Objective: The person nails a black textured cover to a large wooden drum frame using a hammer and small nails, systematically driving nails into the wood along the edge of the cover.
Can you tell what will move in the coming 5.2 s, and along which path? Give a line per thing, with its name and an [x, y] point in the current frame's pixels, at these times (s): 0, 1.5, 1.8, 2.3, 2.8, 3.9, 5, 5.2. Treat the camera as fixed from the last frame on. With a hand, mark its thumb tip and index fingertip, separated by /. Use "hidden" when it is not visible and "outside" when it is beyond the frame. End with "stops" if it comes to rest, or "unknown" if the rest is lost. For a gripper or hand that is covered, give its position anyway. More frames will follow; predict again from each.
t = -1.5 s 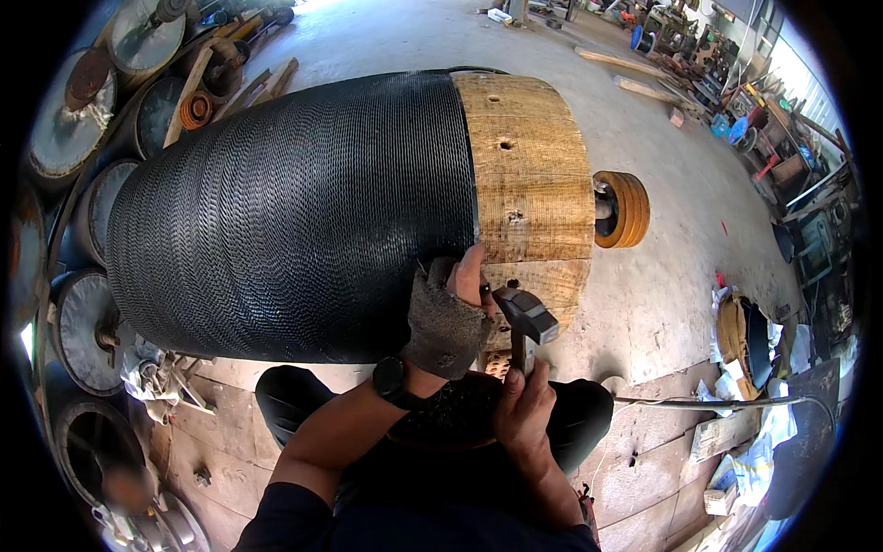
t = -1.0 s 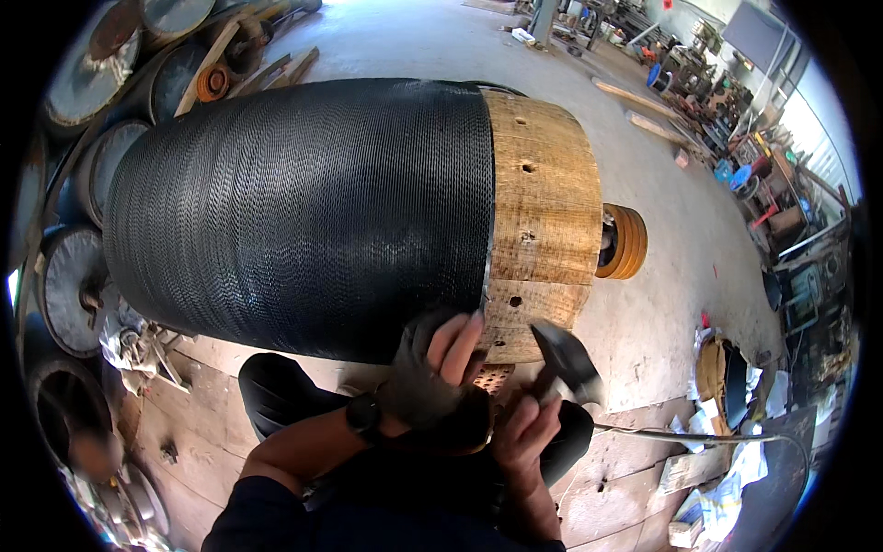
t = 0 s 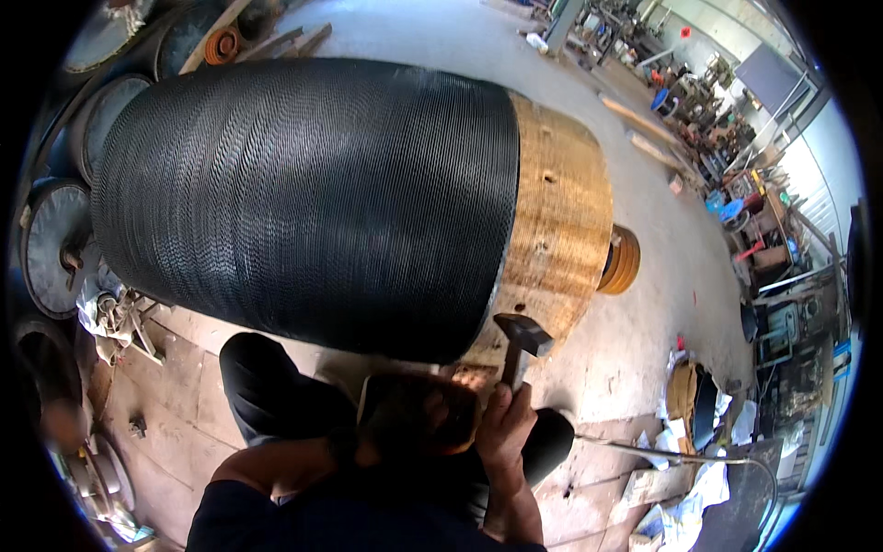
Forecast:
steel hammer with wooden handle: [519, 348] [519, 356] [520, 358] [505, 360] [503, 347] [541, 375] [541, 383] [505, 341]
left hand: [443, 425]/[444, 405] [425, 261]/[447, 244] [421, 243]/[438, 230] [469, 329]/[487, 309] [483, 323]/[498, 282] [453, 430]/[448, 416] [455, 404]/[456, 371] [431, 334]/[449, 320]
right hand: [498, 388]/[503, 389] [502, 389]/[500, 396] [501, 397]/[509, 393] [486, 398]/[494, 396] [487, 386]/[497, 380] [507, 404]/[501, 403] [500, 398]/[503, 398] [489, 382]/[496, 383]

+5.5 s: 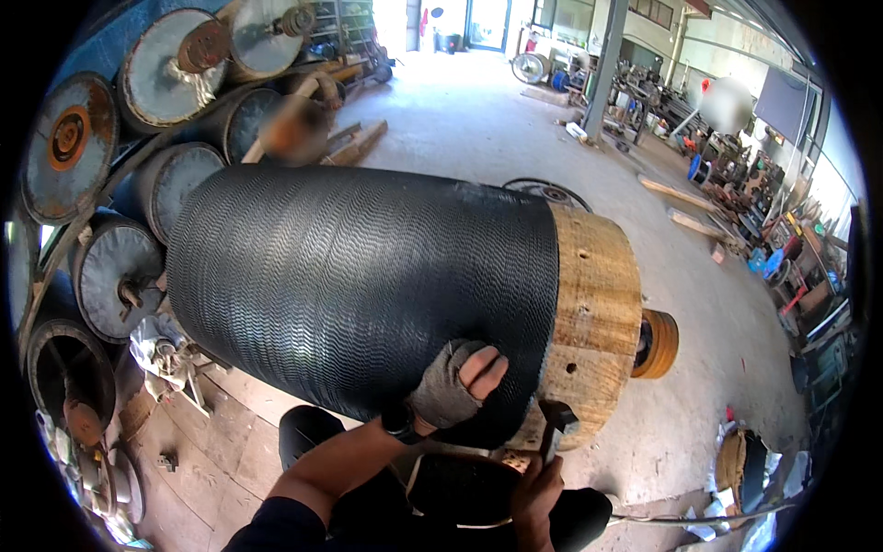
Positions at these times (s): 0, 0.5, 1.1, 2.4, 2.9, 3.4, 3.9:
steel hammer with wooden handle: [555, 429] [558, 443] [551, 445] [554, 424] [569, 436] [595, 479] [560, 433]
large wooden drum with black textured cover: [408, 298] [420, 309] stops
left hand: [490, 374]/[508, 361] [481, 346]/[504, 328] [520, 416]/[540, 391] [486, 510]/[483, 494] [498, 486]/[500, 472] [489, 356]/[505, 344] [492, 354]/[509, 338]
right hand: [536, 458]/[541, 461] [534, 475]/[539, 473] [537, 474]/[538, 476] [546, 462]/[541, 466] [553, 470]/[548, 477] [546, 469]/[549, 474] [542, 462]/[545, 463]

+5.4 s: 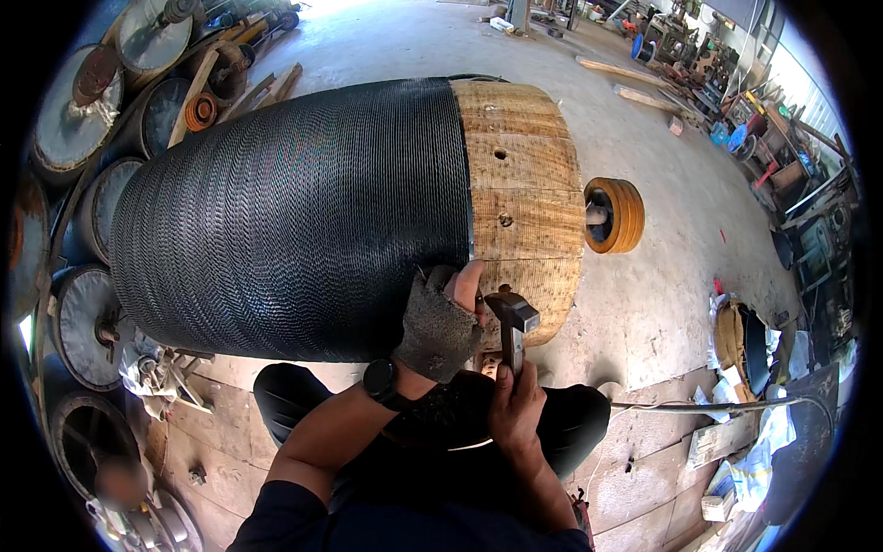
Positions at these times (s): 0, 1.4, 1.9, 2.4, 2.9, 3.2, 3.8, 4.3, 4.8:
steel hammer with wooden handle: [512, 328] [572, 361] [512, 324] [531, 347] [566, 357] [548, 355] [523, 337] [507, 329] [518, 344]
left hand: [475, 306]/[480, 261] [467, 421]/[465, 406] [468, 412]/[463, 405] [471, 412]/[465, 405] [475, 420]/[465, 405] [481, 417]/[470, 382] [402, 256]/[410, 223] [399, 249]/[415, 230] [419, 268]/[435, 253]
right hand: [501, 368]/[510, 368] [520, 368]/[524, 378] [511, 374]/[518, 384] [517, 380]/[522, 384] [516, 371]/[523, 367] [516, 377]/[523, 377] [505, 374]/[515, 379] [503, 365]/[514, 364] [510, 382]/[514, 386]

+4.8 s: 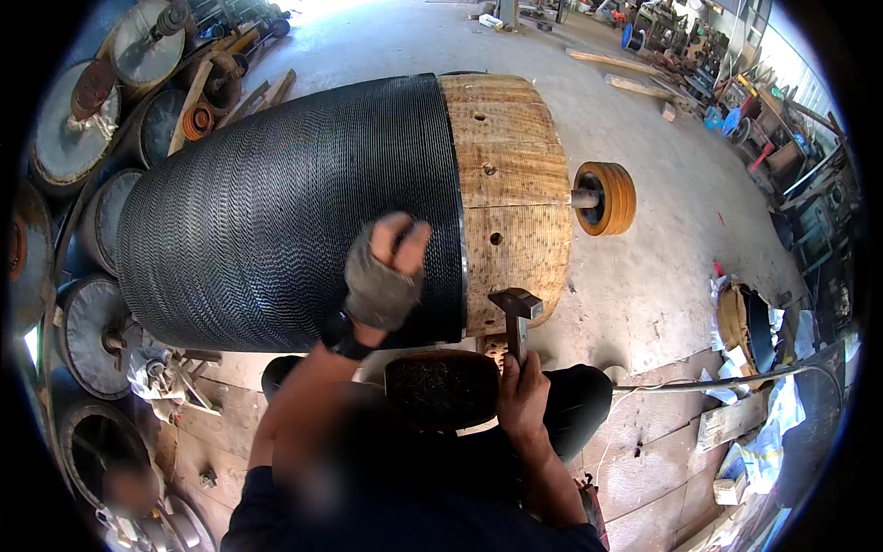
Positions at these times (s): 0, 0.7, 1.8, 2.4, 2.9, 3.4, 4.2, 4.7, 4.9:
steel hammer with wooden handle: [516, 319] [506, 311] [501, 305] [504, 297] [504, 296] [539, 331] [503, 295] [512, 312] [581, 355]
left hand: [413, 243]/[428, 225] [454, 282]/[461, 248] [451, 275]/[461, 248] [464, 276]/[467, 230] [473, 277]/[470, 225] [464, 342]/[464, 303] [476, 397]/[469, 388] [466, 374]/[466, 358] [427, 297]/[432, 276]
right hand: [510, 357]/[515, 362] [499, 348]/[508, 356] [490, 346]/[502, 351] [497, 341]/[507, 342] [504, 336]/[512, 336] [508, 347]/[517, 340] [509, 338]/[516, 343] [508, 356]/[513, 361] [508, 345]/[517, 349]

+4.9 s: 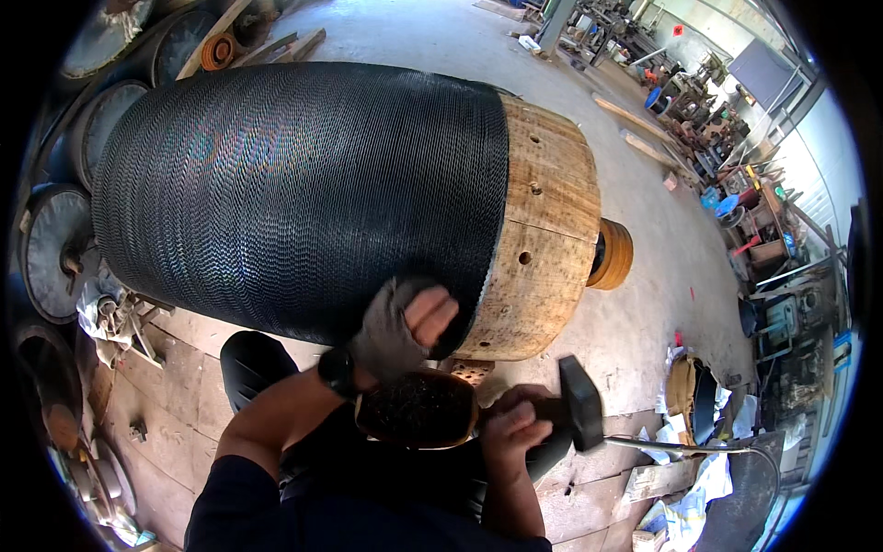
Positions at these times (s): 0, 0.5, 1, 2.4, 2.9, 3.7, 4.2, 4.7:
steel hammer with wooden handle: [566, 407] [512, 340] [536, 395] [500, 328] [546, 370] [507, 329] [511, 342] [546, 380]
left hand: [439, 323]/[454, 306] [435, 266]/[456, 248] [431, 241]/[454, 224] [479, 304]/[490, 265] [464, 365]/[471, 329] [444, 432]/[441, 413] [447, 416]/[448, 398] [421, 265]/[448, 246]
right hand: [502, 383]/[507, 388] [493, 376]/[499, 384] [497, 386]/[505, 377] [489, 368]/[499, 361] [500, 379]/[505, 378] [496, 380]/[504, 381] [497, 376]/[500, 382] [495, 410]/[503, 391]

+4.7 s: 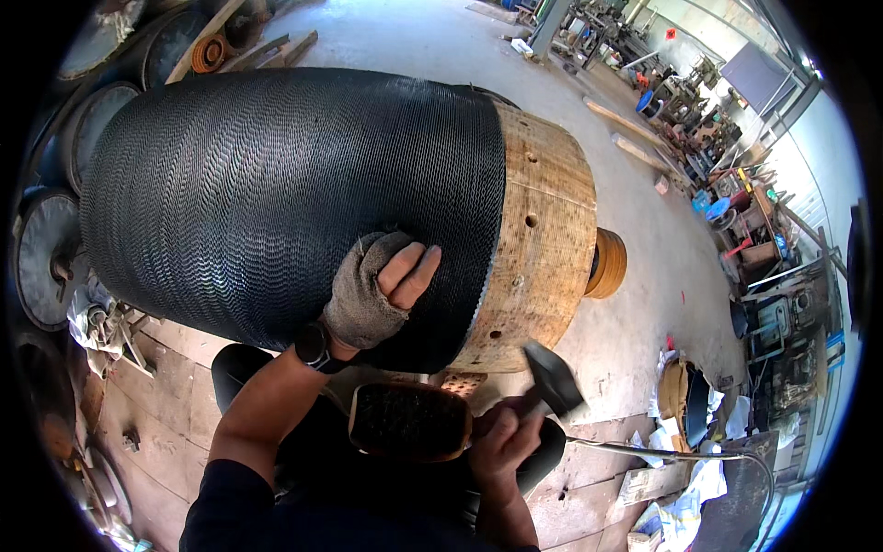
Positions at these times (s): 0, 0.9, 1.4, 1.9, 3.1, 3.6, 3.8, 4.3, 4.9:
steel hammer with wooden handle: [541, 389] [520, 344] [475, 362] [488, 359] [498, 361] [552, 409] [500, 355] [552, 415] [504, 372]
left hand: [413, 277]/[441, 258] [410, 256]/[438, 233] [436, 288]/[455, 271] [455, 326]/[478, 294] [436, 426]/[440, 404] [441, 435]/[428, 422] [445, 440]/[435, 415] [425, 313]/[448, 289] [426, 282]/[447, 269]
right hand: [489, 420]/[497, 401] [496, 383]/[495, 387] [467, 395]/[482, 396] [473, 397]/[485, 394] [487, 391]/[488, 392] [500, 401]/[492, 398] [487, 394]/[484, 394] [497, 407]/[495, 406] [485, 399]/[488, 397]

